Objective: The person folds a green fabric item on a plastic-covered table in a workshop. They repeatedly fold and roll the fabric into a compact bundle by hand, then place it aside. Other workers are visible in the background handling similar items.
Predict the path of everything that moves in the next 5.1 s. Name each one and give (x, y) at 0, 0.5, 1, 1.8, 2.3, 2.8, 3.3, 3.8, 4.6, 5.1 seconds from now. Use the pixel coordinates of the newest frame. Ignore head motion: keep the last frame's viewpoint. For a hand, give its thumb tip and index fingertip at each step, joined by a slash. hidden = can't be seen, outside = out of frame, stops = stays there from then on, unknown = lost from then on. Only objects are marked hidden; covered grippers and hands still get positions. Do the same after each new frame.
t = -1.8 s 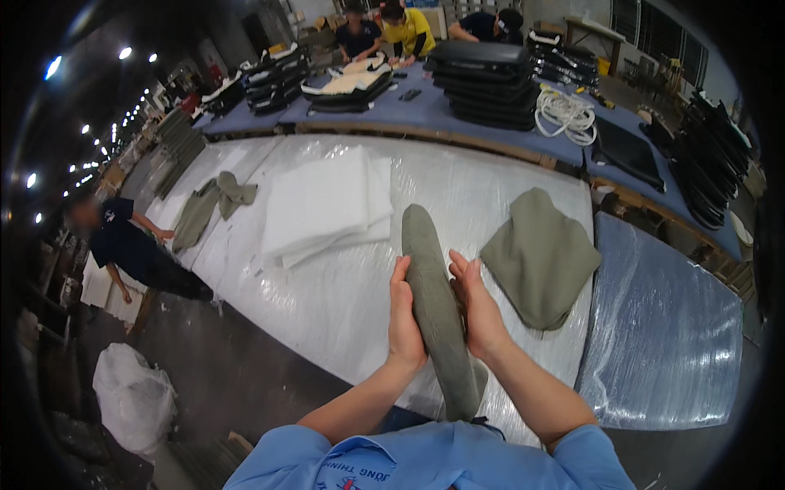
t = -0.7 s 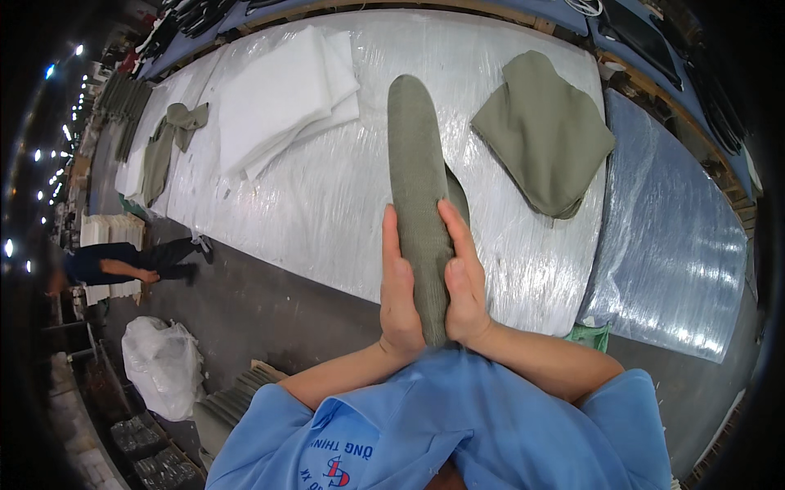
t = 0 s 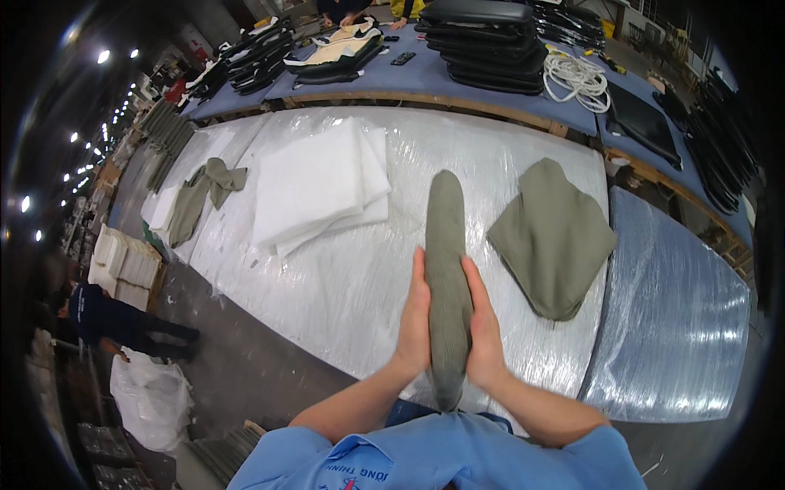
green fabric-covered cushion: (448, 292) (431, 294) (420, 353) (403, 362) (412, 359) (405, 360) (403, 357) (395, 351) (397, 350) (359, 343)
left hand: (418, 283)/(416, 251) (399, 304)/(411, 260) (382, 392)/(376, 362) (360, 394)/(365, 368) (383, 364)/(388, 340) (393, 347)/(396, 328) (403, 328)/(407, 311) (409, 361)/(415, 335) (334, 349)/(343, 341) (260, 315)/(285, 320)
right hand: (478, 308)/(468, 257) (454, 278)/(441, 253) (392, 340)/(389, 313) (445, 319)/(473, 300) (453, 308)/(473, 308) (442, 310)/(457, 311) (443, 309)/(451, 308) (441, 311)/(447, 308) (463, 302)/(471, 283) (482, 302)/(442, 314)

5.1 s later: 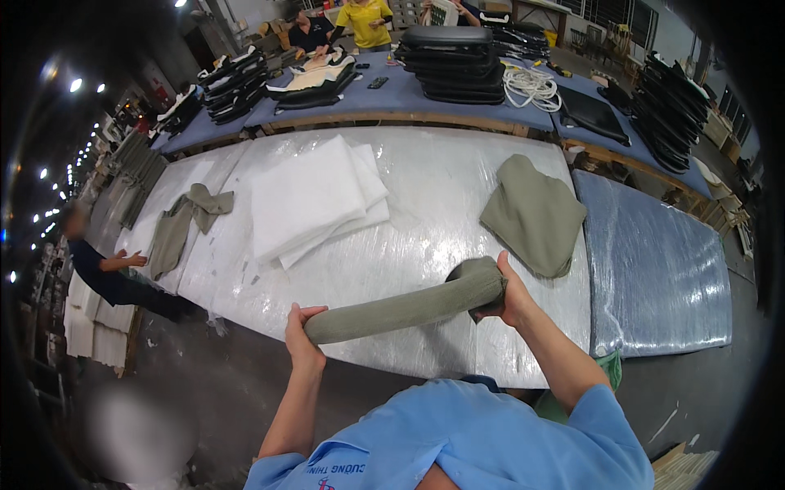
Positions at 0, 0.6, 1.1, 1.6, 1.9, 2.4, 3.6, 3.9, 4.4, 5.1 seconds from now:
green fabric-covered cushion: (405, 310) (416, 297) (412, 291) (404, 311) (404, 304) (398, 303) (413, 300) (410, 300) (393, 306) (389, 303)
left hand: (292, 306)/(320, 308) (357, 309)/(350, 294) (407, 302)/(392, 276) (377, 241)/(363, 225) (406, 293)/(387, 273) (405, 312)/(378, 282) (384, 276)/(384, 260) (385, 276)/(383, 263) (365, 288)/(369, 276) (403, 336)/(367, 300)
right hand: (505, 248)/(471, 272) (500, 256)/(508, 235) (428, 299)/(431, 267) (408, 278)/(419, 279) (421, 256)/(422, 246) (410, 262)/(404, 251) (423, 248)/(414, 238) (421, 257)/(414, 238) (402, 274)/(399, 253) (404, 287)/(398, 266)

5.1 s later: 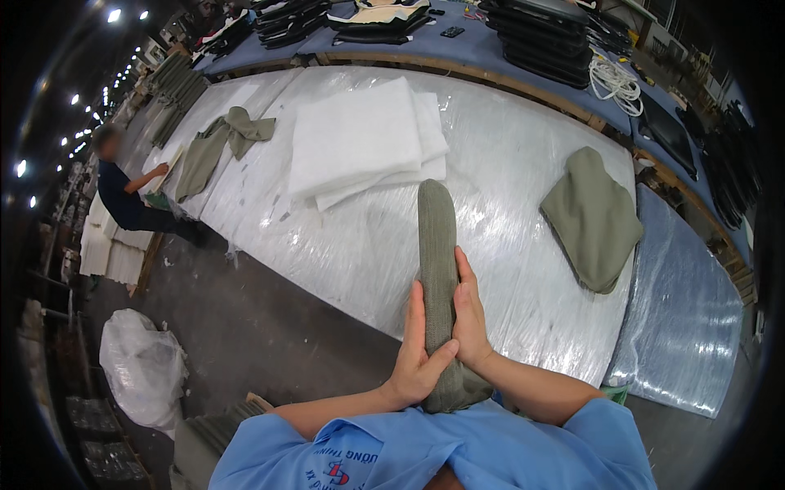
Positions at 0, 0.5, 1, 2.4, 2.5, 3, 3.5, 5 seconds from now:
green fabric-covered cushion: (439, 294) (439, 294) (430, 296) (434, 290) (443, 291) (471, 267) (478, 250) (515, 278)
left hand: (447, 336)/(414, 283) (447, 336)/(417, 287) (400, 256)/(410, 237) (443, 329)/(408, 279) (455, 309)/(421, 260) (443, 190)/(420, 159) (447, 211)/(441, 180) (534, 292)/(510, 262)
right hand: (463, 282)/(458, 250) (480, 237)/(465, 215) (446, 242)/(444, 211) (459, 310)/(457, 292) (472, 292)/(462, 278) (514, 336)/(530, 311) (460, 309)/(499, 282) (570, 188)/(562, 198)

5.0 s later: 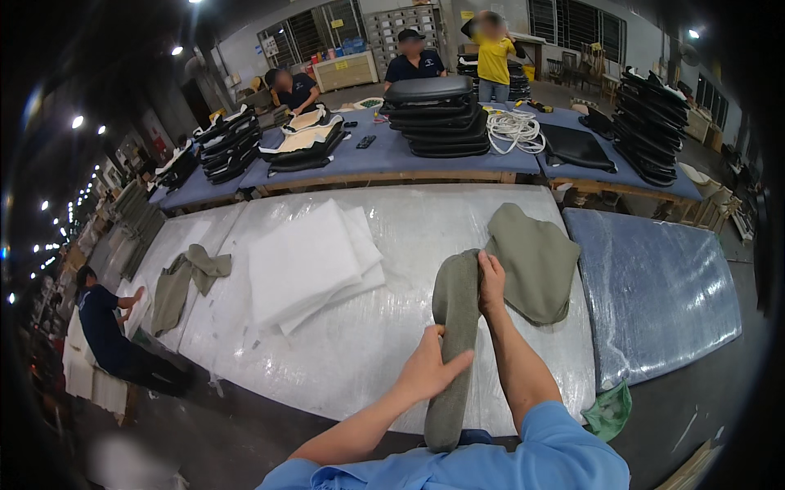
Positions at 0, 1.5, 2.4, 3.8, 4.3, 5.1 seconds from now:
green fabric-covered cushion: (455, 343) (476, 342) (478, 343) (471, 338) (473, 340) (471, 349)
left hand: (467, 347)/(444, 331) (486, 254)/(493, 268) (480, 253)/(488, 272) (469, 233)/(470, 250) (475, 260)/(476, 265) (472, 247)/(482, 268)
right hand: (482, 250)/(478, 261) (489, 231)/(501, 250) (490, 231)/(495, 243) (487, 249)/(472, 258) (491, 234)/(491, 248) (486, 238)/(486, 243)

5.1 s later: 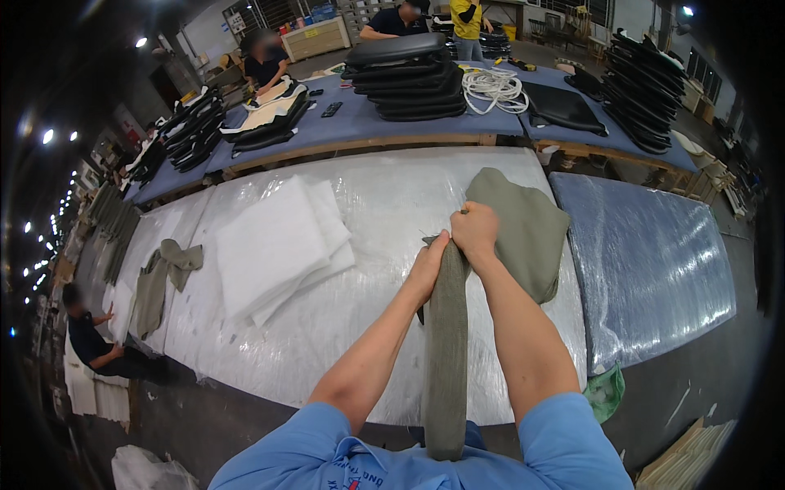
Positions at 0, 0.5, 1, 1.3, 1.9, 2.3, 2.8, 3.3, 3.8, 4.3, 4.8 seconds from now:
left hand: (443, 228)/(457, 250) (445, 230)/(458, 251) (444, 229)/(458, 250) (448, 230)/(458, 248) (429, 228)/(443, 244) (432, 222)/(444, 240) (434, 221)/(447, 242) (406, 205)/(420, 229) (408, 222)/(441, 240) (428, 230)/(445, 241) (426, 231)/(440, 246)
right hand: (460, 215)/(461, 221) (458, 217)/(458, 219) (459, 219)/(456, 217) (455, 221)/(453, 220) (446, 215)/(453, 223) (448, 210)/(452, 216) (435, 211)/(445, 221) (400, 221)/(414, 238) (404, 222)/(418, 232) (423, 224)/(427, 223) (410, 231)/(426, 232)

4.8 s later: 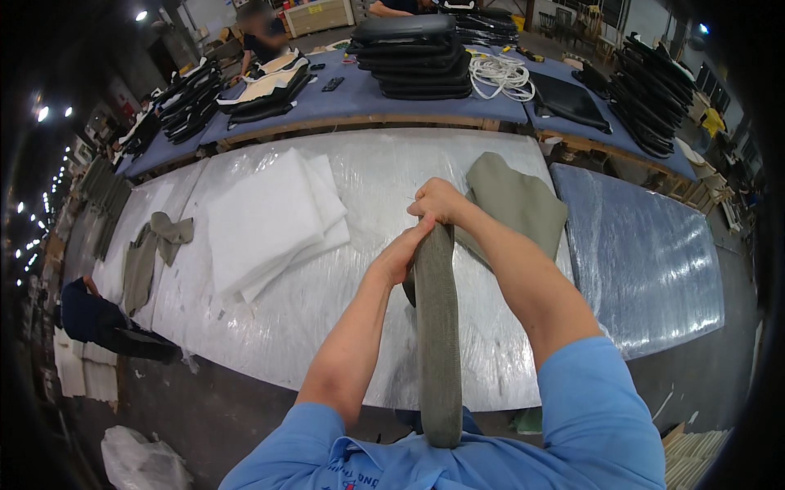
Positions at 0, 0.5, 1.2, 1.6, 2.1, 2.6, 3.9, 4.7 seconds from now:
green fabric-covered cushion: (438, 331) (438, 332) (466, 294) (459, 331) (447, 329) (429, 321) (436, 325) (433, 274)
left hand: (432, 210)/(442, 227) (441, 212)/(444, 226) (448, 202)/(453, 217) (446, 202)/(452, 215) (445, 205)/(461, 231) (438, 214)/(442, 224) (437, 211)/(441, 222) (420, 175)/(428, 184)
right hand: (413, 209)/(429, 212) (402, 216)/(426, 215) (438, 187)/(456, 185) (434, 208)/(433, 202) (419, 216)/(424, 218) (399, 206)/(408, 212) (428, 259)/(423, 265) (467, 309)/(441, 288)

